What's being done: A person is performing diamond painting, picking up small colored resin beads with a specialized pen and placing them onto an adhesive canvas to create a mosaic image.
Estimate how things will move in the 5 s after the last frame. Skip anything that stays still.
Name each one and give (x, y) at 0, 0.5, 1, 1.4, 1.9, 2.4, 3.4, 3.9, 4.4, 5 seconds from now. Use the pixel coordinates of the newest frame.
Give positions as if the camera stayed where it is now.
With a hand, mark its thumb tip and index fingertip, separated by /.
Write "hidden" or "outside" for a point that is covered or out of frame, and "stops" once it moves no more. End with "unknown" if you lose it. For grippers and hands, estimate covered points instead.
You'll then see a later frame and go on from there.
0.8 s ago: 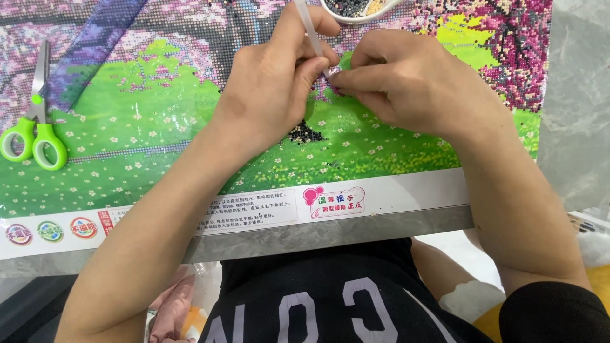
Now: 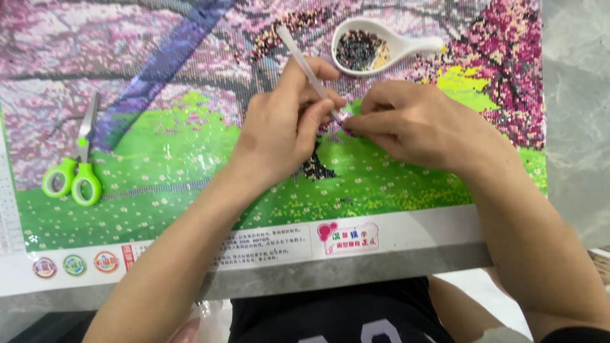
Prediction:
translucent diamond painting pen: (309, 72) (317, 81) (318, 84) (317, 86) (313, 80) (236, 44) (232, 43) stops
translucent purple ruler: (164, 65) (164, 65) (164, 65) (164, 65) (164, 65) (164, 65) outside (307, 132) (301, 125) (302, 124)
left hand: (328, 100)/(330, 77) (332, 109)/(337, 86) (332, 109)/(337, 89) (331, 110)/(337, 93) (330, 105)/(334, 89) (232, 82)/(224, 62) (228, 77)/(222, 34) (293, 139)/(318, 121) (299, 127)/(309, 129) (233, 134)/(279, 126)
right hand: (358, 130)/(349, 124) (359, 132)/(346, 127) (359, 127)/(340, 125) (358, 134)/(347, 130) (355, 130)/(346, 124) (359, 129)/(344, 125) (419, 82)/(417, 92) (364, 148)/(365, 125) (340, 148)/(358, 141) (342, 147)/(362, 145)

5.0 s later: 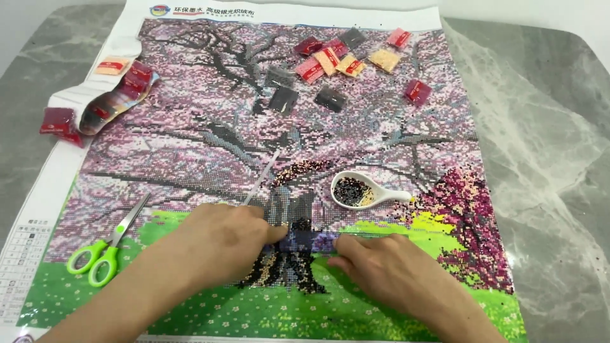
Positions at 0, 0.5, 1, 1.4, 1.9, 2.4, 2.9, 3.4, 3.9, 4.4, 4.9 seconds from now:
translucent diamond painting pen: (262, 178) (262, 178) (222, 162) (216, 161) stops
translucent purple ruler: (301, 240) (297, 243) (290, 249) (303, 245) (303, 244) (302, 243) (302, 244) (307, 247) (295, 246) (294, 246) (309, 245)
left hand: (247, 240)/(283, 238) (248, 236)/(238, 247) (193, 195)/(202, 193) (260, 261)/(279, 264) (250, 264)/(274, 266) (251, 269)/(263, 270) (254, 260)/(256, 268) (272, 249)/(270, 261) (241, 258)/(209, 261) (262, 265)/(236, 260) (271, 256)/(279, 261)

